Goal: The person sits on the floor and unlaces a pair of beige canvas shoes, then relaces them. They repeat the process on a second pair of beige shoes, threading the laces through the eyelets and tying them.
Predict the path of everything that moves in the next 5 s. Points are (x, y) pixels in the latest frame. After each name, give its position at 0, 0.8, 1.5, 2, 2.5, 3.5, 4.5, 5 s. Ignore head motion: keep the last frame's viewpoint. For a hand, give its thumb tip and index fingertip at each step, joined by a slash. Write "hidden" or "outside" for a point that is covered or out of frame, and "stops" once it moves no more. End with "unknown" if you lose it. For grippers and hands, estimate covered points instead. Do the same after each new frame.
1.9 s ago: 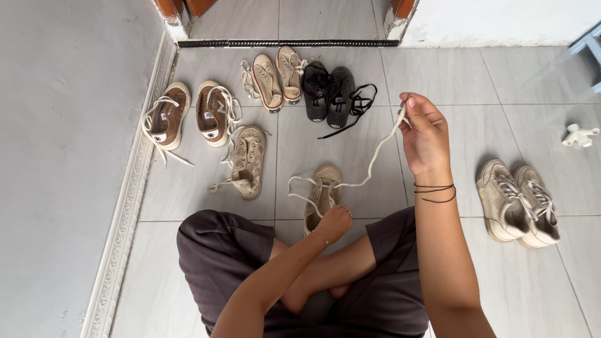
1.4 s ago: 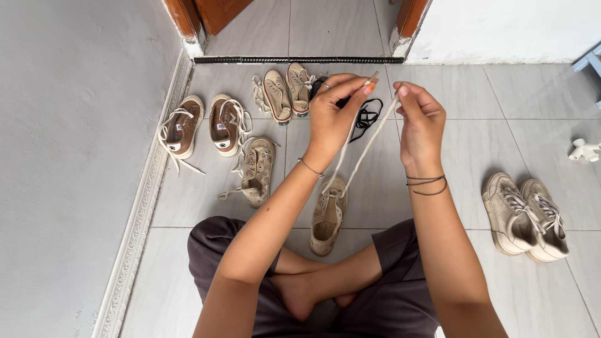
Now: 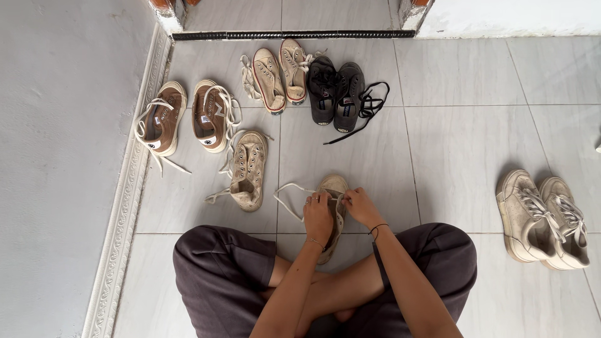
beige canvas shoe: (331, 216) (328, 217) (321, 219) (318, 222) (317, 221) (320, 222) stops
white shoelace: (319, 194) (331, 198) (316, 199) (293, 191) (284, 188) (317, 197) (306, 216) (302, 235)
left hand: (326, 206)/(329, 198) (329, 211)/(316, 199) (309, 206)/(308, 203) (311, 207)/(309, 204) (308, 207)/(307, 206) (309, 207)/(307, 197) stops
right hand: (344, 201)/(347, 200) (354, 192)/(352, 189) (338, 181)/(338, 178) (308, 191)/(306, 193) (306, 198)/(305, 198) (316, 212)/(319, 212) (311, 277)/(315, 281) outside

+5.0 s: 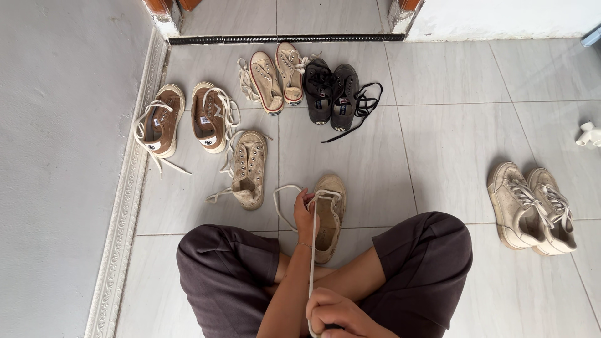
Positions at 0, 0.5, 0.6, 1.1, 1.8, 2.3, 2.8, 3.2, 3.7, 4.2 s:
white shoelace: (315, 221) (318, 221) (320, 220) (306, 215) (325, 169) (337, 185) (336, 192) (334, 193) (337, 196) (329, 207)
left hand: (312, 202)/(307, 189) (314, 202)/(311, 189) (318, 203)/(310, 190) (316, 206)/(309, 200) (335, 215)/(326, 207) (331, 208)/(330, 204) (328, 210)/(330, 202) (332, 205)/(338, 202) (326, 207)/(328, 208) (306, 233)/(307, 235)
right hand: (322, 333)/(332, 335) outside outside (309, 189)/(311, 182) (341, 93)/(338, 90) (365, 175)/(363, 174) (344, 199)/(344, 198) (342, 201)/(341, 199) (335, 223)/(341, 220) (338, 216)/(336, 224)

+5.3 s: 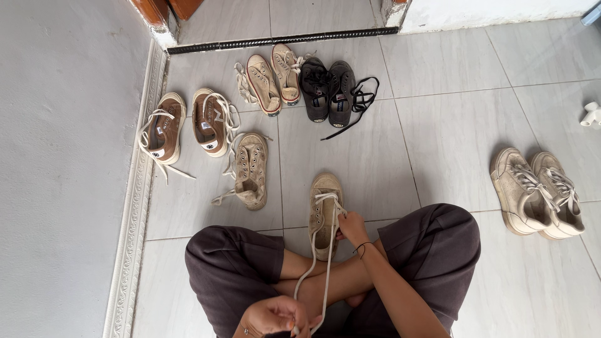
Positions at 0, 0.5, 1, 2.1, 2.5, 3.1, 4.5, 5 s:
white shoelace: (332, 230) (324, 217) (327, 198) (324, 193) (325, 195) (329, 201) (329, 201) (322, 206)
left hand: (294, 324)/(294, 331) (320, 222)/(309, 213) (329, 216)/(327, 215) (325, 219)/(309, 203) (315, 220)/(311, 201) (317, 222)/(317, 200) (315, 222)/(320, 200) (313, 219)/(309, 204)
right hand: (340, 213)/(338, 225) (333, 203)/(337, 196) (337, 204)/(340, 204) (332, 209)/(331, 204) (326, 210)/(325, 207) (327, 209)/(329, 208) (335, 224)/(345, 209) (327, 229)/(326, 220)

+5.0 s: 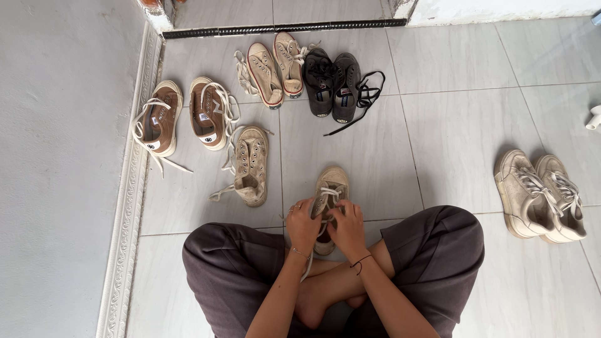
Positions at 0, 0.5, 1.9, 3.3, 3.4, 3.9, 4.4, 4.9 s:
white shoelace: (327, 202) (323, 213) (333, 191) (341, 196) (338, 195) (330, 221) (334, 227) (336, 213)
left hand: (317, 214)/(313, 199) (317, 212)/(308, 202) (334, 209)/(330, 200) (328, 208)/(328, 207) (324, 213)/(325, 211) (275, 282)/(279, 284) outside (327, 253)/(330, 251)
right hand: (331, 225)/(330, 216) (329, 217)/(334, 214) (346, 199)/(348, 197) (337, 211)/(344, 215) (338, 212)/(345, 217) (345, 209)/(348, 217) (344, 212)/(349, 219) (344, 245)/(345, 241)

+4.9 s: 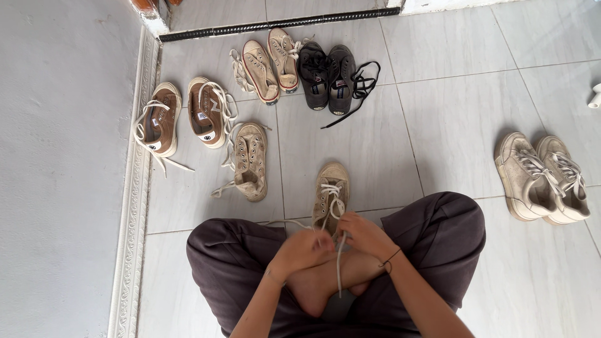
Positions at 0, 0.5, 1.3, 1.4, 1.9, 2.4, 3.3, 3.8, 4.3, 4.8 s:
white shoelace: (333, 208) (332, 193) (327, 198) (332, 197) (333, 193) (330, 200) (328, 204) (323, 192) (326, 198) (316, 207)
left hand: (326, 249)/(329, 247) (318, 214)/(315, 194) (308, 208)/(307, 194) (308, 209)/(308, 193) (314, 203)/(312, 194) stops
right hand: (343, 241)/(344, 236) (332, 223)/(326, 222) (335, 191)/(336, 193) (340, 173)/(339, 180) (349, 186)/(353, 177) (321, 185)/(320, 187) (315, 190)/(311, 188) (320, 202)/(323, 198) (325, 223)/(325, 222) (305, 296)/(310, 295)

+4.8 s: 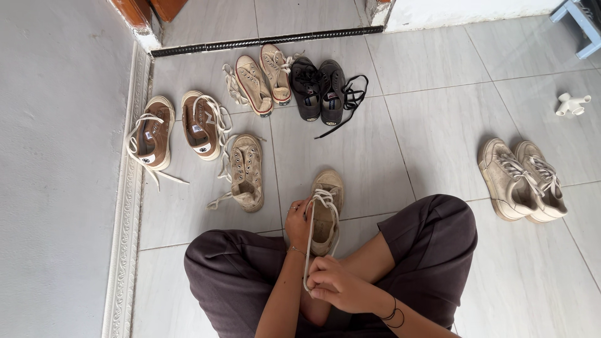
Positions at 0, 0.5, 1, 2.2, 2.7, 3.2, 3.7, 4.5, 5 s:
white shoelace: (317, 208) (317, 211) (322, 206) (328, 210) (330, 206) (327, 207) (321, 211) (317, 206) (316, 196)
left hand: (310, 205)/(310, 198) (311, 206)/(311, 198) (311, 208)/(309, 196) (322, 221)/(316, 195) (334, 254)/(348, 239) (315, 221)/(311, 205) (306, 213)/(307, 203) (306, 212)/(303, 203) (306, 210)/(302, 203)
right hand: (312, 297)/(316, 296) outside (315, 240)/(318, 238) (347, 228)/(355, 231) (373, 175)/(371, 185) (327, 177)/(326, 174) (311, 192)/(312, 195) (315, 196)/(313, 190) (313, 212)/(315, 210)

